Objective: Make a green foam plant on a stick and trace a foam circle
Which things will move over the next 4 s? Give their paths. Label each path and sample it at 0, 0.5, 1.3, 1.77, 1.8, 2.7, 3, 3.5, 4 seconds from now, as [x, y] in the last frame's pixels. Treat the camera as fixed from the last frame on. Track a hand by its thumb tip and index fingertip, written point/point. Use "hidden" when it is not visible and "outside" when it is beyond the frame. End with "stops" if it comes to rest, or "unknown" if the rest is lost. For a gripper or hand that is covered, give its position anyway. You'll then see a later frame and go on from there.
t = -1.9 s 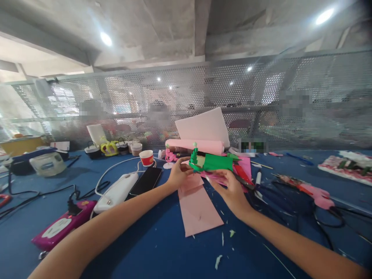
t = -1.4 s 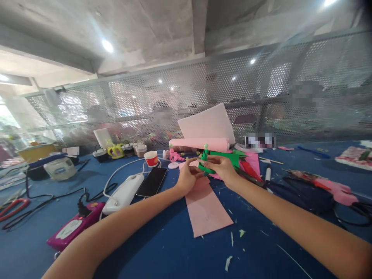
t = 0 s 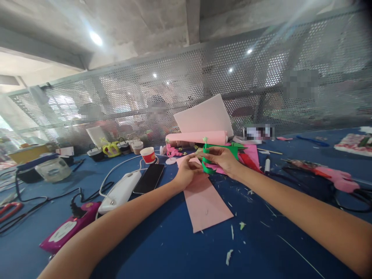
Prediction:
green foam spiral plant on a stick: [206, 157] [203, 158] [202, 157] [203, 157] [203, 157] [199, 154] [202, 155] [192, 154] [193, 153]
left hand: [206, 171]/[199, 157] [204, 168]/[196, 157] [205, 170]/[194, 149] [206, 172]/[202, 152] [206, 172]/[202, 151] [206, 169]/[195, 147] [206, 171]/[199, 150] [201, 164]/[190, 147] [202, 164]/[194, 149]
right hand: [203, 156]/[204, 152] [199, 157]/[203, 150] [209, 148]/[200, 153] [206, 157]/[201, 158] [206, 156]/[202, 158] [206, 147]/[206, 153] [208, 153]/[203, 150] [204, 165]/[204, 157] [197, 172]/[196, 170]

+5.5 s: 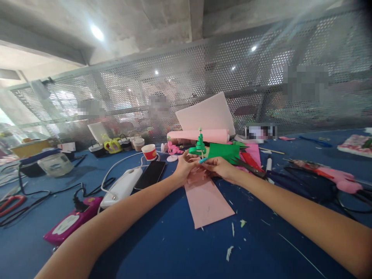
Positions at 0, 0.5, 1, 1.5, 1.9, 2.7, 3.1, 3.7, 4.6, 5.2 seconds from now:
left hand: [202, 161]/[195, 155] [187, 148]/[192, 150] [199, 157]/[197, 149] [200, 159]/[196, 149] [202, 162]/[196, 150] [194, 151]/[194, 155] [200, 159]/[199, 155] [196, 153]/[196, 156] [200, 158]/[197, 153] [201, 161]/[199, 153]

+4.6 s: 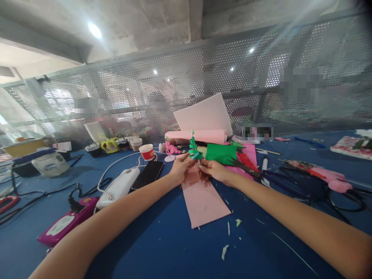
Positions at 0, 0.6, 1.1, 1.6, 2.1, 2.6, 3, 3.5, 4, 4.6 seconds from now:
left hand: [197, 158]/[195, 153] [198, 161]/[197, 153] [194, 155]/[194, 151] [191, 153]/[192, 148] [197, 159]/[196, 155] [200, 163]/[197, 157] [200, 163]/[197, 158] [200, 164]/[198, 150] [201, 164]/[198, 154] [197, 159]/[196, 149]

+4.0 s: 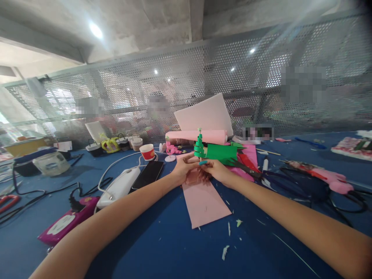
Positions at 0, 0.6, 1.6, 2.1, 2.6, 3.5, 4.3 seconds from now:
green foam spiral plant on a stick: [199, 149] [197, 148] [193, 151] [192, 152] [192, 152] stops
left hand: [202, 164]/[199, 154] [198, 159]/[196, 149] [192, 153]/[193, 155] [194, 154]/[194, 151] [195, 156]/[195, 157] [196, 155]/[196, 156] [187, 149]/[193, 150]

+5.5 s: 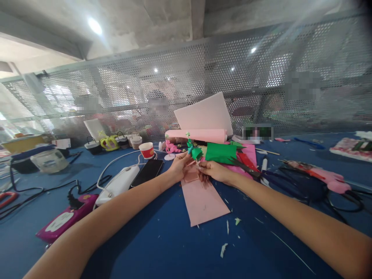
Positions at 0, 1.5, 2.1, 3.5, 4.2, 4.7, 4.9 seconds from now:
left hand: [193, 153]/[193, 153] [199, 160]/[197, 155] [190, 150]/[192, 154] [198, 160]/[196, 151] stops

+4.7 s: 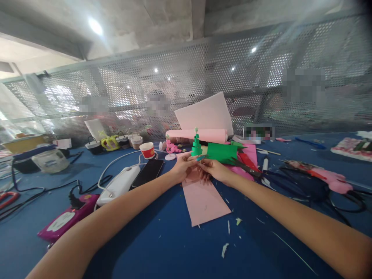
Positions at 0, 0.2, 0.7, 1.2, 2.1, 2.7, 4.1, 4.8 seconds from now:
left hand: [201, 162]/[200, 156] [201, 161]/[199, 155] [201, 162]/[199, 156] [202, 163]/[198, 156] [202, 160]/[198, 154] [203, 163]/[201, 156] [193, 152]/[192, 152] [197, 155]/[195, 149]
right hand: [197, 164]/[197, 169] [196, 164]/[196, 169] [195, 166]/[195, 170] [194, 168]/[196, 171] [193, 173]/[196, 171] [194, 170]/[197, 172] stops

